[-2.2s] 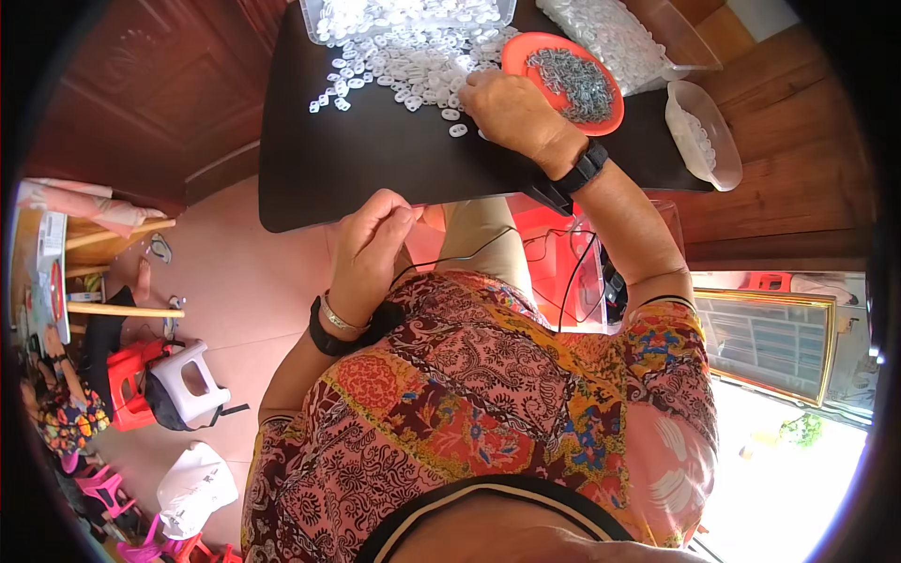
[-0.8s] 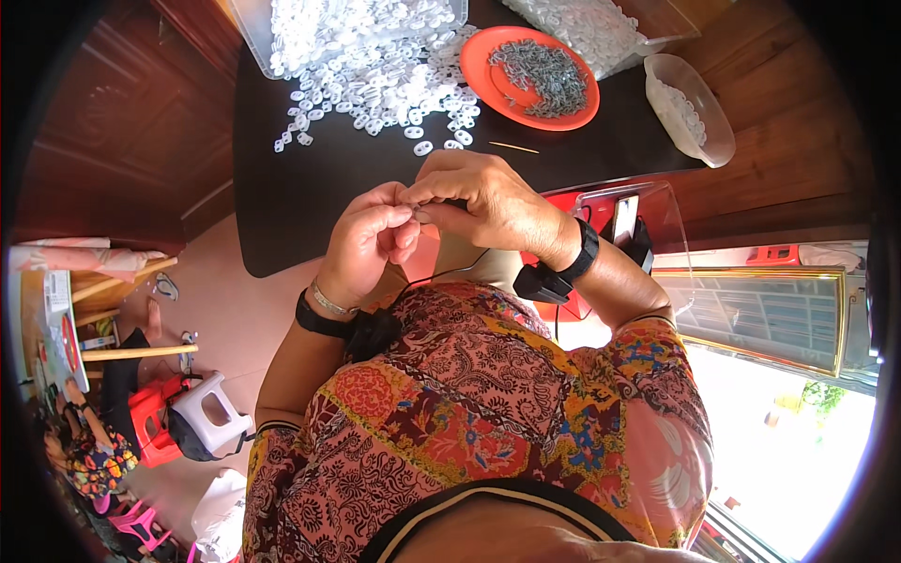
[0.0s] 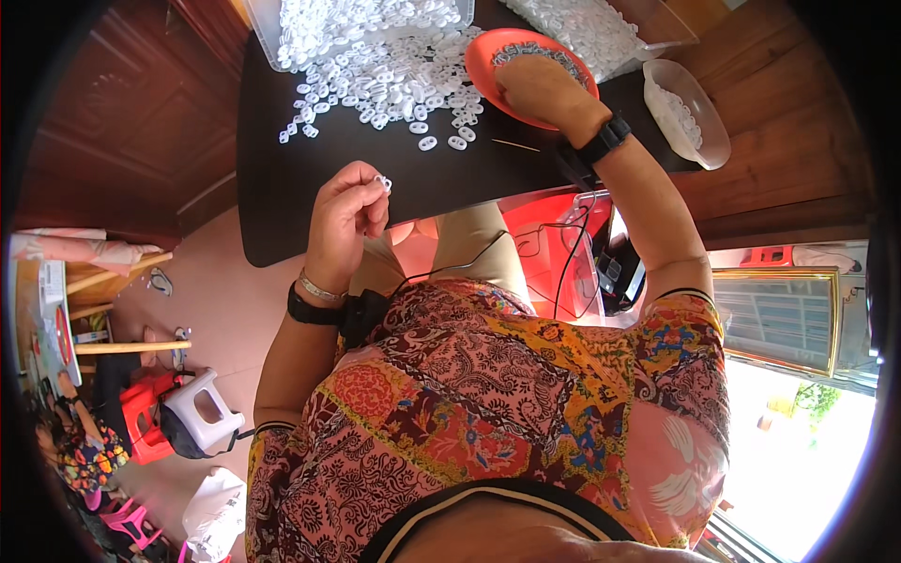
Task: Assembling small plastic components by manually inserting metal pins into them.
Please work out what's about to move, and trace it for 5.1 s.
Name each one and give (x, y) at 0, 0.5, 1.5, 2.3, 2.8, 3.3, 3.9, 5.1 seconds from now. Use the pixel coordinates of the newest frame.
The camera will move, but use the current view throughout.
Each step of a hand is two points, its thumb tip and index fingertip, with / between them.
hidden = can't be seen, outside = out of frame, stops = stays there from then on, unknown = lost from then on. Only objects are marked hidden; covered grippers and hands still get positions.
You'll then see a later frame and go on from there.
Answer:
white plastic two-hole insert: (384, 183) (383, 182) (385, 181) (385, 182) (387, 196) (386, 201) (378, 200) hidden
small metal spring pin: hidden hidden hidden hidden (397, 174) (387, 191) hidden hidden
left hand: (374, 180)/(380, 195) (374, 177)/(380, 192) (376, 178)/(382, 194) (377, 179)/(383, 196) (383, 196)/(385, 213) (382, 198)/(390, 215) (372, 201)/(378, 217) unknown
right hand: (509, 88)/(509, 87) (522, 69)/(518, 66) (528, 70)/(530, 67) (524, 59)/(522, 57) (401, 159)/(404, 169) (392, 186)/(395, 193) (388, 179)/(391, 182) (384, 107)/(383, 97)

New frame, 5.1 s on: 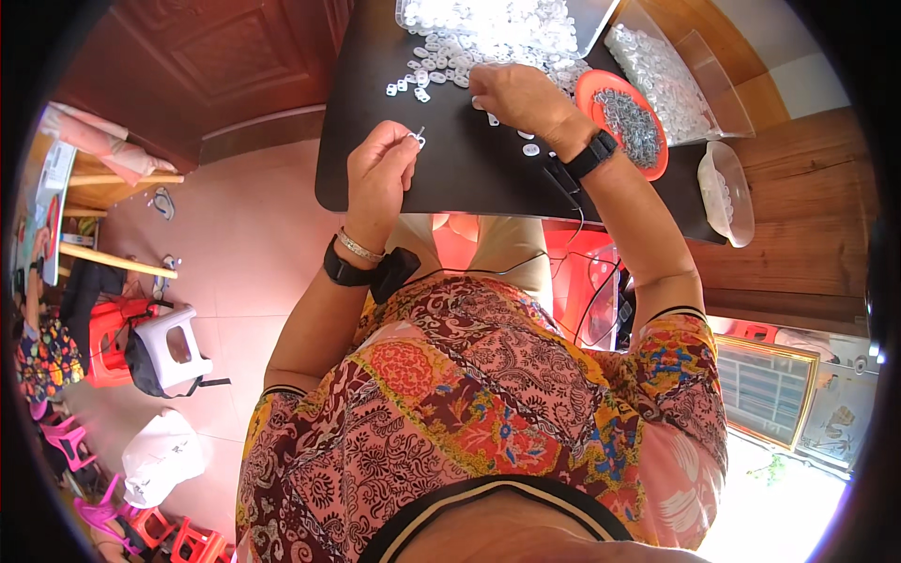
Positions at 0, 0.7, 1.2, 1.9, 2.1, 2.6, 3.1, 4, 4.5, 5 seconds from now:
white plastic two-hole insert: hidden (454, 164) (462, 179) (463, 184) (469, 183) (469, 197) (515, 151) hidden hidden hidden
white oval plastic shell: hidden (478, 144) (473, 164) (470, 177) (474, 175) (471, 195) (516, 149) hidden hidden hidden
white oval plastic shell: (531, 149) (531, 149) (531, 149) (531, 149) (531, 149) (531, 149) (523, 147) (512, 144) (496, 142) (509, 144)
right hand: (480, 99)/(481, 89) (493, 144)/(481, 132) (485, 166)/(476, 153) (469, 196)/(468, 167) (471, 196)/(472, 165) (472, 208)/(475, 179) (530, 159)/(535, 140) (525, 147)/(524, 138) (507, 144)/(504, 134) (484, 112)/(480, 105)

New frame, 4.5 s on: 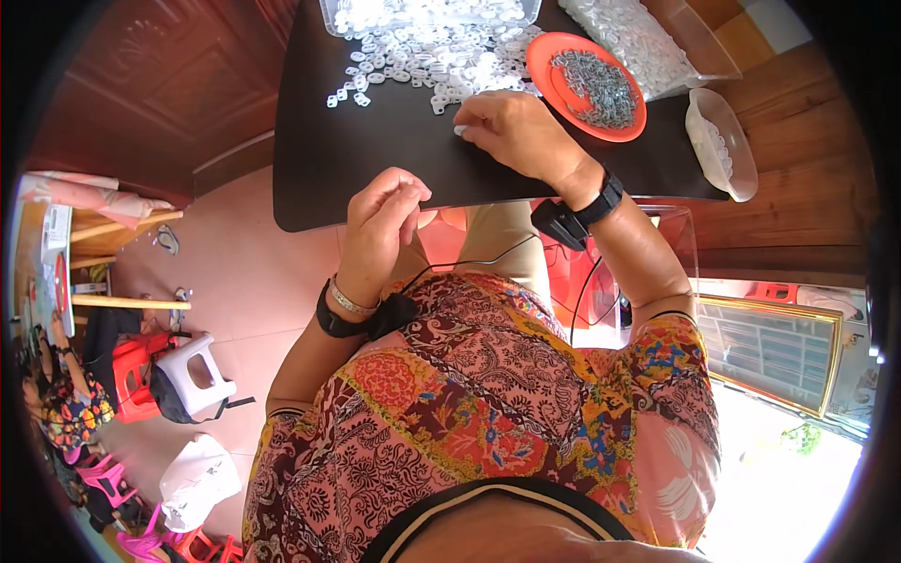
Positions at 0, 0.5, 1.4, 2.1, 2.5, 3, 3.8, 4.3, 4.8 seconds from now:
white plastic two-hole insert: hidden (435, 105) (418, 104) (411, 129) (419, 168) (424, 172) (408, 159) (414, 161) (426, 183)
left hand: (411, 187)/(428, 200) (410, 191)/(422, 206) (412, 107)/(410, 117) (399, 123)/(412, 137) (403, 159)/(419, 177) (415, 169)/(423, 187) (400, 156)/(410, 170) (408, 159)/(417, 175) (424, 183)/(426, 198)
right hand: (469, 130)/(465, 120) (443, 101)/(437, 95) (427, 105)/(423, 102) (424, 132)/(411, 121) (423, 161)/(424, 153) (514, 101)/(513, 91) (583, 77)/(580, 73) (542, 87)/(539, 92) (440, 163)/(437, 173)

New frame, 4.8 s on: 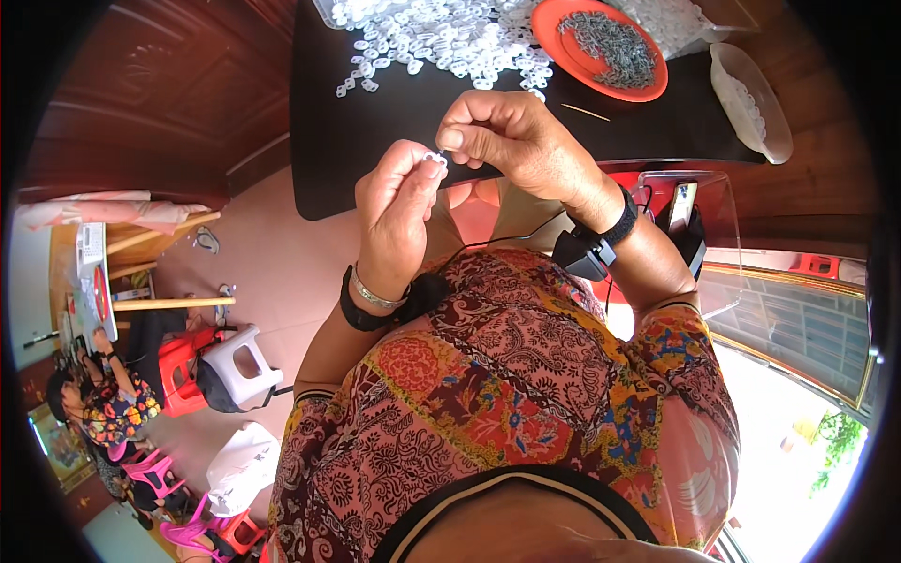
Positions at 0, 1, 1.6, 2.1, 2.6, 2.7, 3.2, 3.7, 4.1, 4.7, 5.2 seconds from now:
white plastic two-hole insert: (436, 160) hidden (378, 138) (407, 152) (436, 160) (436, 160) (441, 167) stops
small metal spring pin: (441, 151) hidden (381, 128) (409, 143) (440, 149) (440, 149) (446, 158) (446, 161) stops
white oval plastic shell: (489, 101) (489, 101) (489, 101) (487, 101) (455, 137) (456, 140) (454, 146) (453, 149) (454, 151) (461, 147) (458, 155)
left hand: (433, 161)/(439, 176) (442, 167)/(442, 186) (373, 137)/(390, 150) (399, 150)/(414, 165) (429, 156)/(440, 174) (429, 157)/(438, 176) (434, 166)/(440, 186) (435, 171)/(437, 190) (436, 172)/(438, 191) (436, 171)/(439, 191) (440, 167)/(448, 189)
right hand: (447, 139)/(447, 149) (447, 155)/(457, 161) (539, 85)/(534, 73) (495, 99)/(495, 88) (467, 131)/(456, 124) (468, 135)/(457, 128) (467, 146)/(460, 137) (466, 149)/(459, 142) (466, 150)/(459, 142) (470, 143)/(462, 138) (469, 151)/(460, 143)

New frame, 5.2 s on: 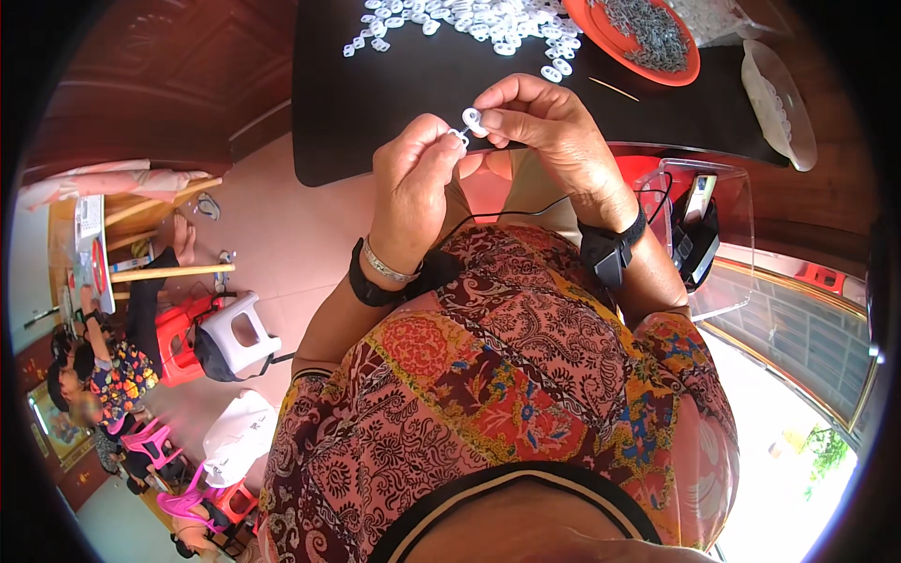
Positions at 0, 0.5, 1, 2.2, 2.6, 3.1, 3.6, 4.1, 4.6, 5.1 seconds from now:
white plastic two-hole insert: (459, 138) (460, 140) (462, 137) (469, 139) (467, 145) (496, 146) (586, 131) (535, 133) (492, 121) hidden
white oval plastic shell: (474, 121) (474, 123) (466, 127) (476, 139) (472, 145) (503, 145) (589, 132) (543, 133) (498, 120) hidden
left hand: (454, 133)/(461, 157) (456, 137)/(458, 161) (457, 139)/(454, 162) (455, 130)/(472, 156) (446, 134)/(472, 151) (478, 126)/(485, 158) (574, 108)/(563, 151) (517, 113)/(515, 157) (476, 112)/(488, 138) (431, 106)/(445, 125)
right hand: (487, 117)/(478, 109) (489, 124)/(482, 114) (484, 128)/(476, 119) (471, 161)/(468, 119) (467, 166)/(459, 127) (491, 171)/(494, 127) (581, 150)/(591, 111) (528, 153)/(535, 119) (501, 141)/(494, 107) unknown

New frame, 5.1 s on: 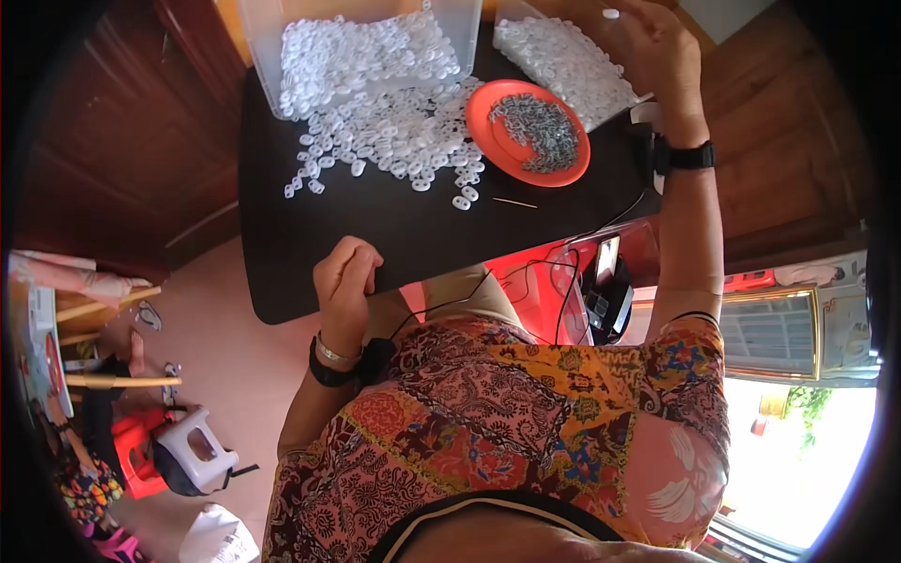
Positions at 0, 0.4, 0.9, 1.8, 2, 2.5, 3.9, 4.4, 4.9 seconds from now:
white plastic two-hole insert: hidden hidden hidden (394, 166) (403, 185) (420, 249) (413, 257) (415, 258) (414, 236)
left hand: (363, 248)/(376, 263) (369, 251)/(378, 265) (376, 251)/(380, 264) (373, 246)/(380, 259) (374, 238)/(384, 249) (423, 251)/(417, 271) (408, 256)/(415, 269) (411, 256)/(416, 271) (409, 236)/(418, 253)
right hand: (619, 13)/(619, 6) (423, 142)/(416, 129) (412, 156)/(400, 149) (398, 165)/(393, 160) (410, 184)/(404, 187) (431, 250)/(429, 250) (519, 132)/(515, 128) (492, 136)/(493, 135) (524, 110)/(519, 102)

